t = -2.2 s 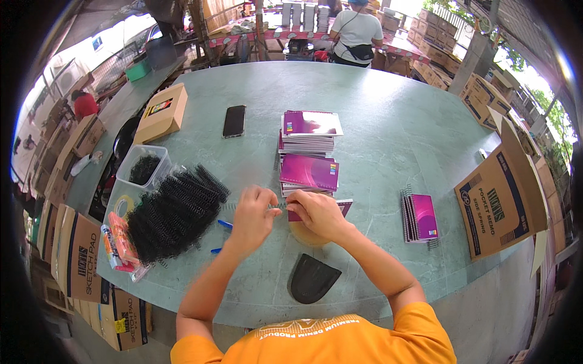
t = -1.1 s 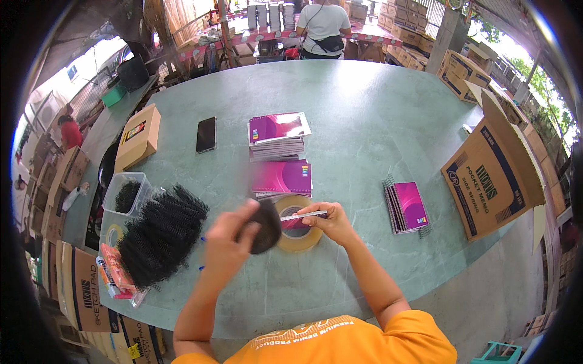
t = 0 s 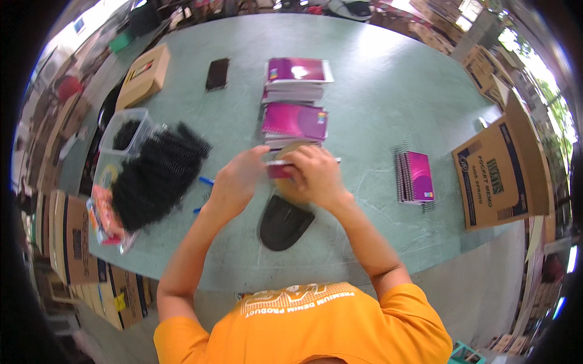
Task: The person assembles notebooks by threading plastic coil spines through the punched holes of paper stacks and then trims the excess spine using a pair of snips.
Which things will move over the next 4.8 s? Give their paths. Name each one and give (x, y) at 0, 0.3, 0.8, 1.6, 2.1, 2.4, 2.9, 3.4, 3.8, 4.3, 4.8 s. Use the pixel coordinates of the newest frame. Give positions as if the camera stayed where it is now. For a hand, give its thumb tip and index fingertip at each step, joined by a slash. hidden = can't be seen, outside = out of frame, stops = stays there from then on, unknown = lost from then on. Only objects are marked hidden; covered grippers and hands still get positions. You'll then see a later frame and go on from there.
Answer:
magenta pocket notebook: (301, 168) (296, 167) (291, 169) (314, 168) (325, 167) (299, 168) (299, 182) (293, 175) (308, 175) (304, 174) (301, 176)
black plastic spiral coil: hidden (255, 169) (239, 168) (241, 165) (243, 164) (265, 159) (264, 184) (261, 179) (272, 176) (297, 173) (299, 173)
black plastic spiral coil: hidden hidden hidden hidden hidden hidden (265, 105) (250, 126) (245, 141) stops
black rounded rubber pad: (284, 223) (284, 223) (284, 225) (285, 178) (296, 175) (289, 228) (278, 230) stops
left hand: (254, 169)/(260, 157) (259, 171)/(258, 158) (285, 225)/(275, 210) (274, 185)/(279, 164) (283, 180)/(284, 157) (281, 212)/(280, 199) (259, 121)/(260, 119) (245, 141)/(237, 134) (299, 183)/(297, 170) (292, 181)/(290, 173) (286, 180)/(286, 164)
right hand: (284, 170)/(284, 162) (273, 168)/(274, 161) (298, 170)/(301, 157) (312, 168)/(310, 160) (311, 177)/(307, 163) (317, 174)/(314, 160) (315, 186)/(313, 173) (305, 182)/(304, 167) (308, 181)/(304, 169) (307, 179)/(303, 169) (301, 177)/(302, 168)

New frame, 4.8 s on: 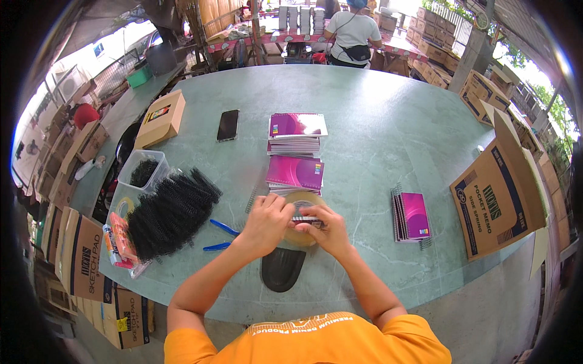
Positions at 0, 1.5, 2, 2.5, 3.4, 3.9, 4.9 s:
magenta pocket notebook: (302, 220) (294, 222) (304, 229) (314, 228) (318, 218) (414, 212) (414, 212)
black plastic spiral coil: (301, 218) (294, 217) (304, 222) (318, 219) (319, 206) (428, 212) (402, 215)
left hand: (289, 224)/(288, 210) (289, 227)/(286, 213) (307, 230)/(302, 217) (315, 224)/(313, 214) (309, 225)/(307, 216) (341, 259)/(348, 237) (277, 182)/(281, 170)
right hand: (302, 221)/(303, 213) (298, 224)/(297, 212) (319, 226)/(317, 215) (322, 229)/(323, 223) (343, 220)/(346, 216) (421, 205)/(423, 198) (334, 329)/(322, 320)

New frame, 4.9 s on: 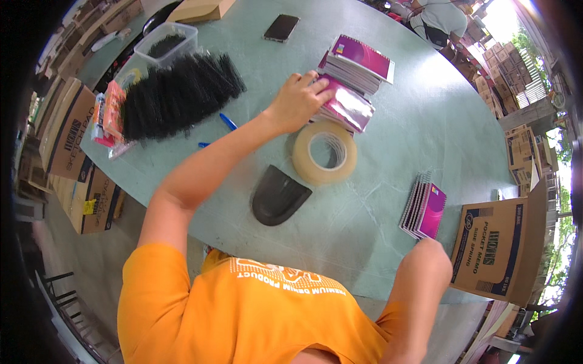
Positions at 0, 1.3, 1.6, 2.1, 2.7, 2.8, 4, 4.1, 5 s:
magenta pocket notebook: (344, 103) (340, 137) (337, 135) (333, 135) (344, 139) (345, 142) (344, 148) (344, 154) (343, 155)
black plastic spiral coil: hidden (308, 73) (305, 116) (306, 118) (305, 115) (308, 116) (273, 108) (278, 111) (290, 123)
black rounded rubber pad: (278, 196) (278, 196) (278, 196) (278, 196) (278, 196) (278, 196) (301, 138) (305, 144) (310, 134)
left hand: (322, 105)/(332, 94) (304, 84)/(299, 78) (305, 127)/(306, 118) (310, 124)/(304, 116) (308, 122)/(303, 114) (308, 124)/(301, 118) (290, 127)/(306, 106) (287, 137)/(311, 119) (293, 137)/(314, 114)
right hand: (324, 306)/(327, 298) (337, 132)/(338, 127) (329, 124)/(328, 118) (329, 128)/(325, 123) (317, 124)/(323, 117) (317, 126)/(324, 118) (350, 150)/(353, 144) (349, 152)/(352, 145) (341, 156)/(344, 151)

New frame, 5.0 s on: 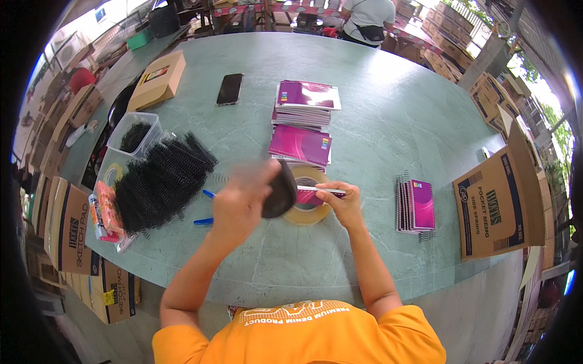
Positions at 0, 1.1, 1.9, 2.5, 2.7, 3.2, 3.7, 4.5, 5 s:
magenta pocket notebook: (314, 194) (303, 194) (295, 197) (296, 196) (292, 198) (299, 196) (291, 200) (292, 195) (291, 193)
black plastic spiral coil: (260, 183) (260, 192) (263, 194) (281, 188) (273, 190) (274, 186) (276, 182) (278, 180) hidden
black rounded rubber pad: (277, 190) (262, 240) stops
blue-handled snips: hidden (223, 222) (249, 192) (264, 189) (254, 183) (268, 187) (257, 196) (263, 191) (277, 189)
left hand: (265, 197)/(274, 173) (208, 235)/(225, 212) (246, 202)/(252, 191) (253, 194)/(261, 181) (253, 195)/(256, 183) (262, 193)/(260, 172) (246, 209)/(244, 191) (250, 205)/(243, 192) (251, 200)/(248, 189)
right hand: (314, 194)/(315, 188) (285, 194)/(290, 185) (282, 198)/(282, 190) (278, 196)/(282, 188) (277, 196)/(283, 189) (278, 191)/(283, 181) (283, 187)/(288, 179) stops

